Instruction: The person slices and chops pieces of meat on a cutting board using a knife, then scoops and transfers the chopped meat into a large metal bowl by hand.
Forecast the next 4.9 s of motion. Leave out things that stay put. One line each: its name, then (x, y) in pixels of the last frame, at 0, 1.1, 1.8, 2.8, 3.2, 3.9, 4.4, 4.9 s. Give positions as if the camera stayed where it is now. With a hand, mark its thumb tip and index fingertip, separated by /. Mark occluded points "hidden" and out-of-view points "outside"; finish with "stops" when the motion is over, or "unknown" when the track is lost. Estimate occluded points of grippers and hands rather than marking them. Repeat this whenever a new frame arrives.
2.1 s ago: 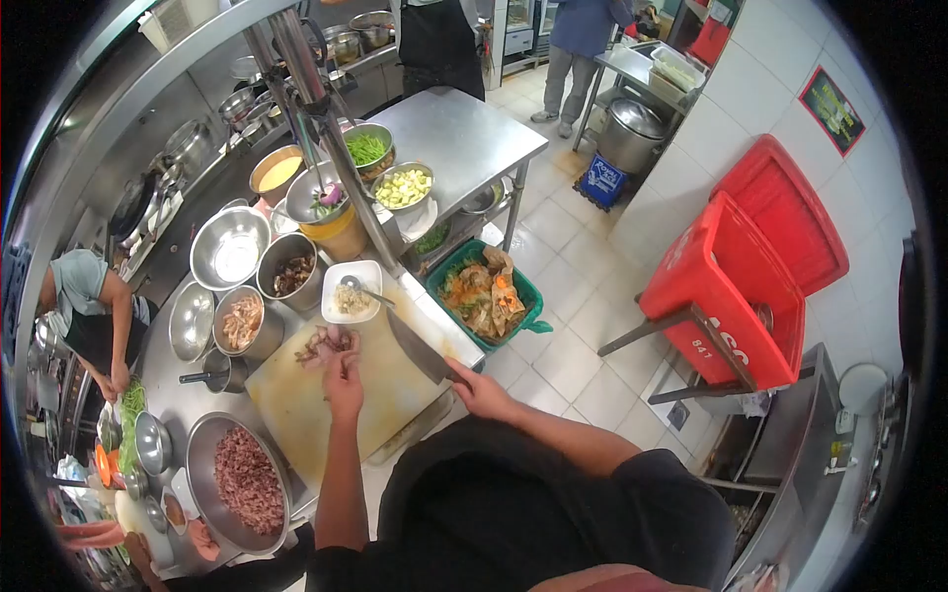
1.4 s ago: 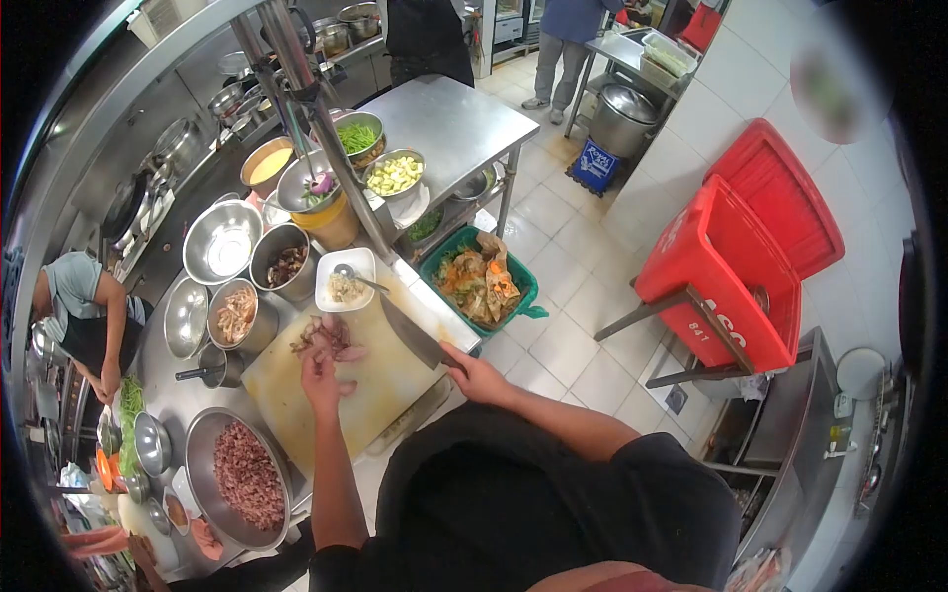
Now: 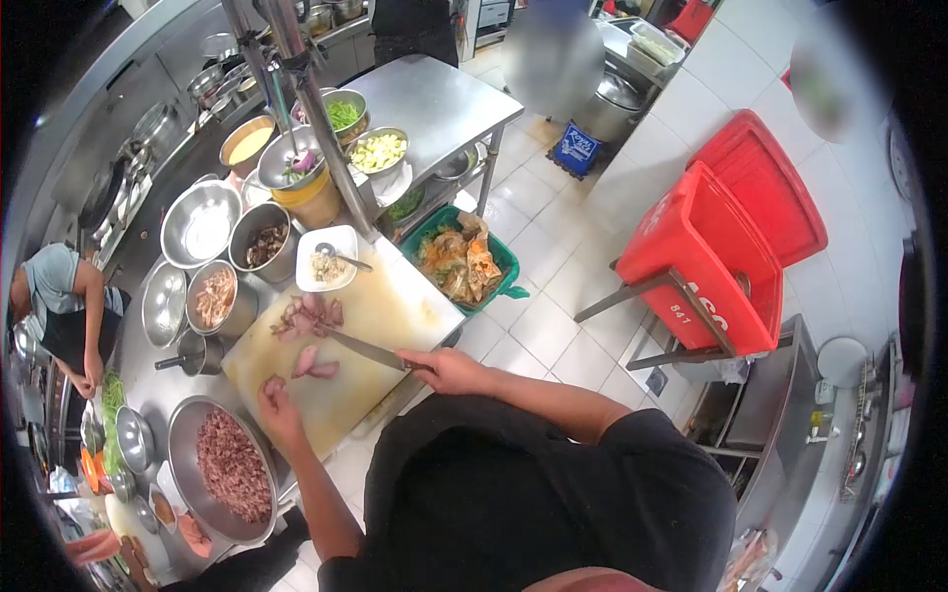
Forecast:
large kitchen knife: (376, 354) (371, 354) (372, 352) (373, 353) (376, 353) (363, 356) (351, 378) (346, 375)
thick piece of pink meat: (305, 360) (305, 360) (305, 360) (305, 360) (305, 360) (285, 424) (291, 410) hidden
small piece of pink meat: (274, 386) (280, 397) (280, 397) (271, 399) (248, 394) (248, 406) stops
left hand: (277, 387)/(274, 379) (282, 396)/(284, 394) (282, 394)/(284, 393) (273, 396)/(277, 395) (247, 392)/(244, 389) (304, 415)/(303, 403) (312, 395)/(310, 385) (316, 387)/(317, 382)
right hand: (418, 376)/(396, 351) (417, 376)/(394, 352) (414, 374)/(394, 350) (413, 374)/(395, 349) (416, 373)/(398, 355) (409, 375)/(385, 351) (402, 393)/(373, 378) (393, 406)/(372, 383)

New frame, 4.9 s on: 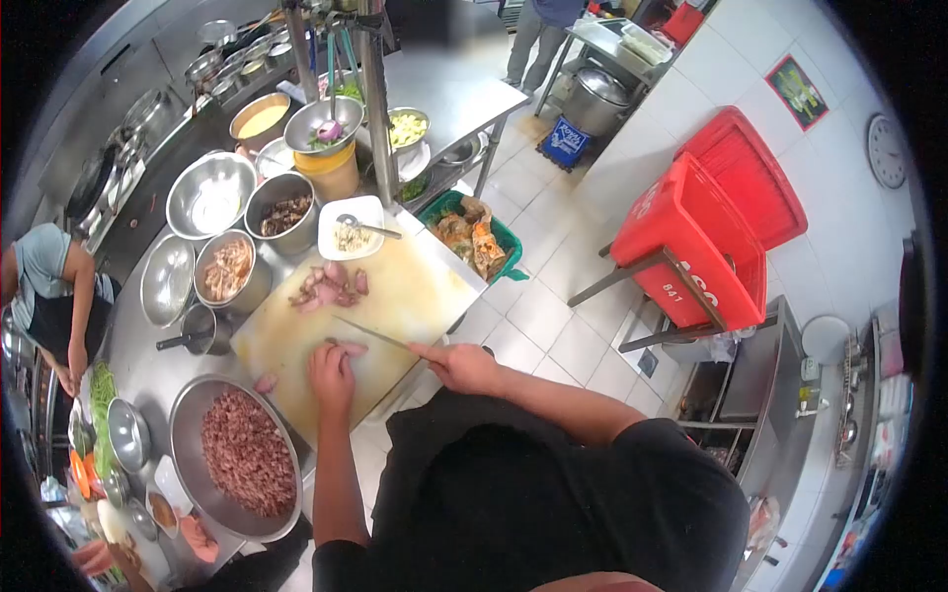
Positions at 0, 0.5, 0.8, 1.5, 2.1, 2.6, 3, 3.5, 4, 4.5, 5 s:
large kitchen knife: (384, 337) (373, 334) (371, 332) (363, 343) (346, 343) (345, 348) (342, 339) (350, 355) (341, 363) (329, 361) (325, 364)
left hand: (344, 357)/(346, 351) (347, 357)/(347, 351) (346, 354)/(346, 350) (352, 354)/(351, 350) (353, 354)/(351, 350) (351, 357)/(348, 353) (351, 354)/(349, 350) (332, 388)/(330, 381) (342, 378)/(344, 372) stops
right hand: (433, 368)/(411, 344) (425, 362)/(399, 342) (427, 361)/(401, 344) (415, 361)/(386, 342) (405, 363)/(375, 345) (404, 367)/(373, 348) (387, 357)/(362, 334) (398, 369)/(371, 350) (397, 374)/(365, 357) (385, 375)/(358, 359) (377, 374)/(348, 358)

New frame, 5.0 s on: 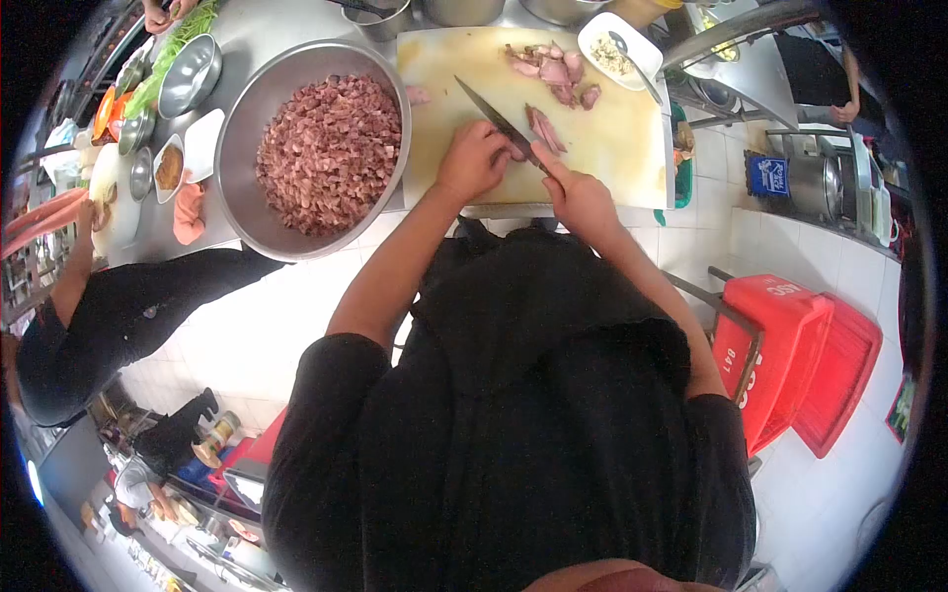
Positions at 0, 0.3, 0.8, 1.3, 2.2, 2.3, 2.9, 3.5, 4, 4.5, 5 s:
large kitchen knife: (507, 129) (509, 139) (513, 145) (584, 154) (535, 178) (538, 175) (544, 171) (529, 161) (530, 164) stops
small piece of pink meat: (418, 95) (418, 95) (418, 95) (418, 95) (414, 95) (415, 94) (418, 95) (472, 136) (475, 145) (477, 157) (472, 179)
left hand: (505, 153)/(510, 150) (503, 151)/(508, 148) (501, 153)/(501, 148) (510, 151)/(509, 146) (438, 107)/(434, 79) (436, 106)/(433, 78) (429, 105)/(430, 90) (486, 157)/(501, 141) (469, 147)/(481, 142) (470, 155)/(475, 157) (464, 185)/(471, 177)
right hand: (548, 183)/(538, 145) (553, 201)/(539, 163) (551, 200)/(539, 158) (599, 205)/(604, 167) (565, 231)/(563, 195) (567, 230)/(566, 193) (573, 228)/(573, 192) (563, 221)/(564, 190) (561, 213)/(564, 181) (559, 215)/(564, 181) (558, 220)/(559, 186)

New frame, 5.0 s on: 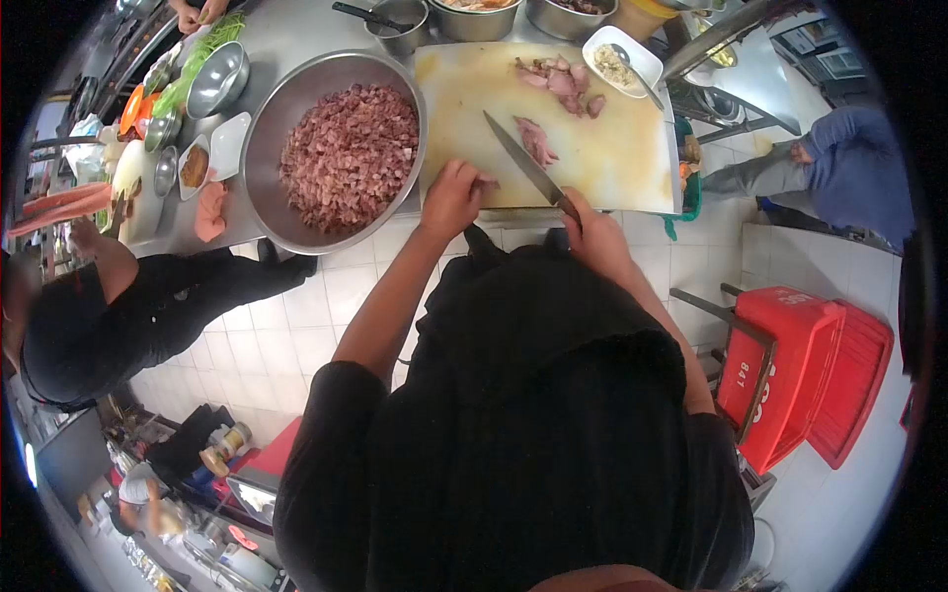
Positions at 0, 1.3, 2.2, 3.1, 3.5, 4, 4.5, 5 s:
large kitchen knife: (533, 170) (504, 157) (501, 166) (495, 167) (489, 155) (572, 149) (592, 150) (617, 171)
tapered piece of pink meat: (539, 139) (539, 139) (539, 139) (539, 139) (539, 139) (539, 139) (525, 154) (545, 158)
small piece of pink meat: (484, 181) (505, 177) (502, 175) (499, 169) (497, 172) (520, 166) hidden hidden
left hand: (477, 188)/(484, 180) (494, 181)/(507, 180) (497, 181)/(501, 174) (489, 178)/(493, 175) (490, 175)/(492, 172) (509, 172)/(517, 169) (509, 174)/(526, 150) (537, 173)/(565, 144)
right hand: (567, 220)/(567, 188) (545, 220)/(534, 181) (547, 224)/(531, 182) (537, 224)/(522, 181) (526, 214)/(515, 173) (590, 202)/(590, 163) (616, 208)/(608, 170) (633, 218)/(630, 181)

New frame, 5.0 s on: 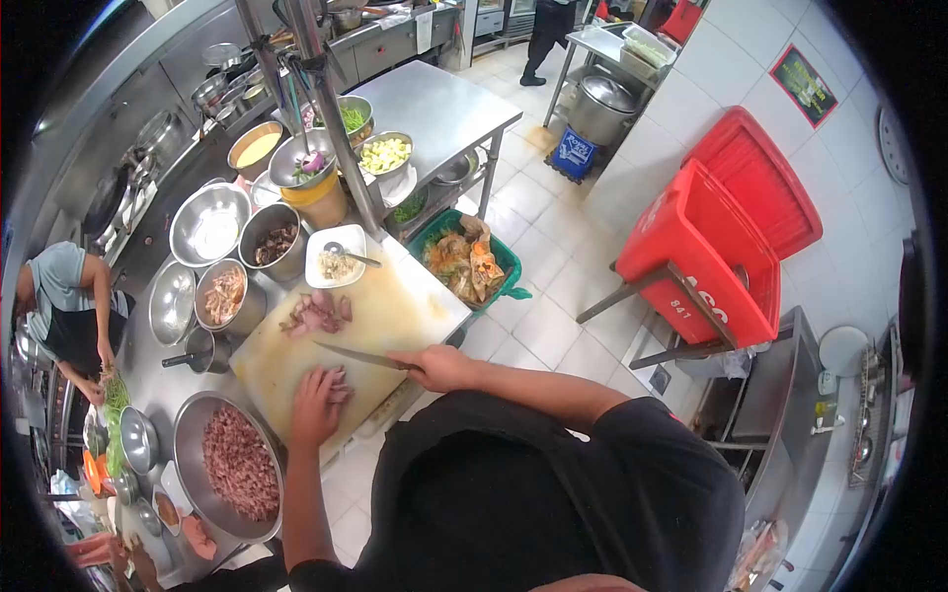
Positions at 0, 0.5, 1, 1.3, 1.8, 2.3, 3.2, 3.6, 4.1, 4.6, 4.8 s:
large kitchen knife: (372, 358) (368, 357) (361, 358) (358, 353) (350, 366) (357, 359) (336, 372) (326, 365) (331, 368) (340, 372) (333, 369)
tapered piece of pink meat: (338, 385) (341, 378) (339, 377) (338, 379) (338, 374) (341, 373) stops
left hand: (338, 401)/(333, 371) (348, 385)/(331, 360) (349, 379)/(325, 366) (346, 388)/(325, 385) (329, 381)/(317, 377) (336, 379)/(326, 368) (342, 374)/(335, 371) stops
right hand: (412, 374)/(387, 353) (411, 375)/(386, 352) (401, 376)/(378, 355) (407, 371)/(385, 353) (393, 374)/(369, 356) (398, 371)/(375, 352) (391, 381)/(360, 368) (377, 374)/(349, 361) (381, 379)/(354, 365) stops

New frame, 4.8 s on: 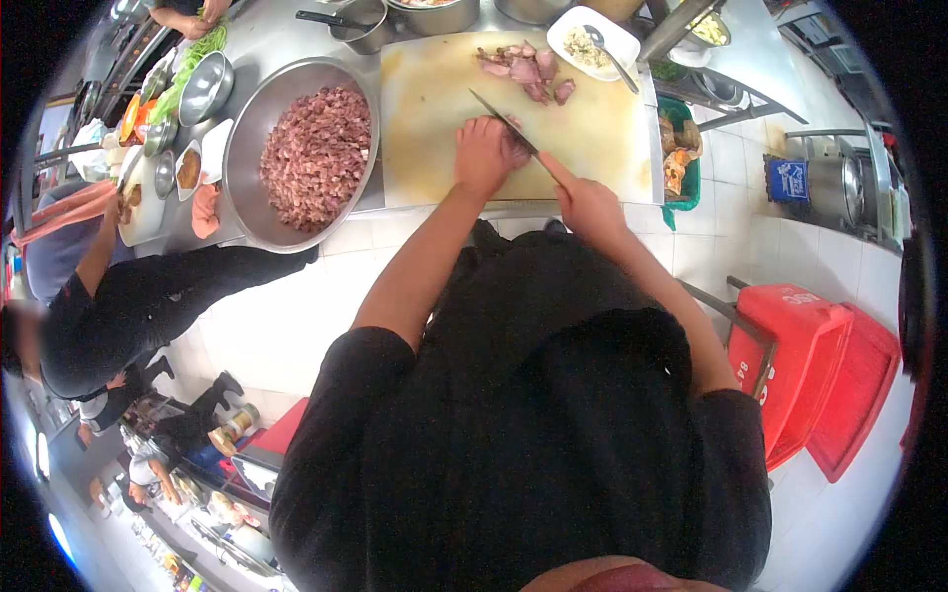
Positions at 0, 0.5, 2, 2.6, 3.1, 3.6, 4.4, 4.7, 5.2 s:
large kitchen knife: (515, 133) (530, 146) (512, 124) (499, 126) (516, 149) (502, 129) (498, 134) (506, 158) (488, 132)
left hand: (511, 144)/(503, 136) (504, 140)/(503, 134) (501, 138)/(498, 135) (498, 135)/(497, 132) (493, 142)/(492, 137) (493, 140)/(492, 135) (488, 145)/(487, 139) stops
right hand: (559, 193)/(544, 155) (574, 201)/(557, 160) (549, 180)/(536, 139) (541, 182)/(528, 144) (561, 210)/(544, 166) (538, 181)/(527, 139) (536, 191)/(523, 149) (547, 221)/(534, 176) (526, 186)/(513, 146)

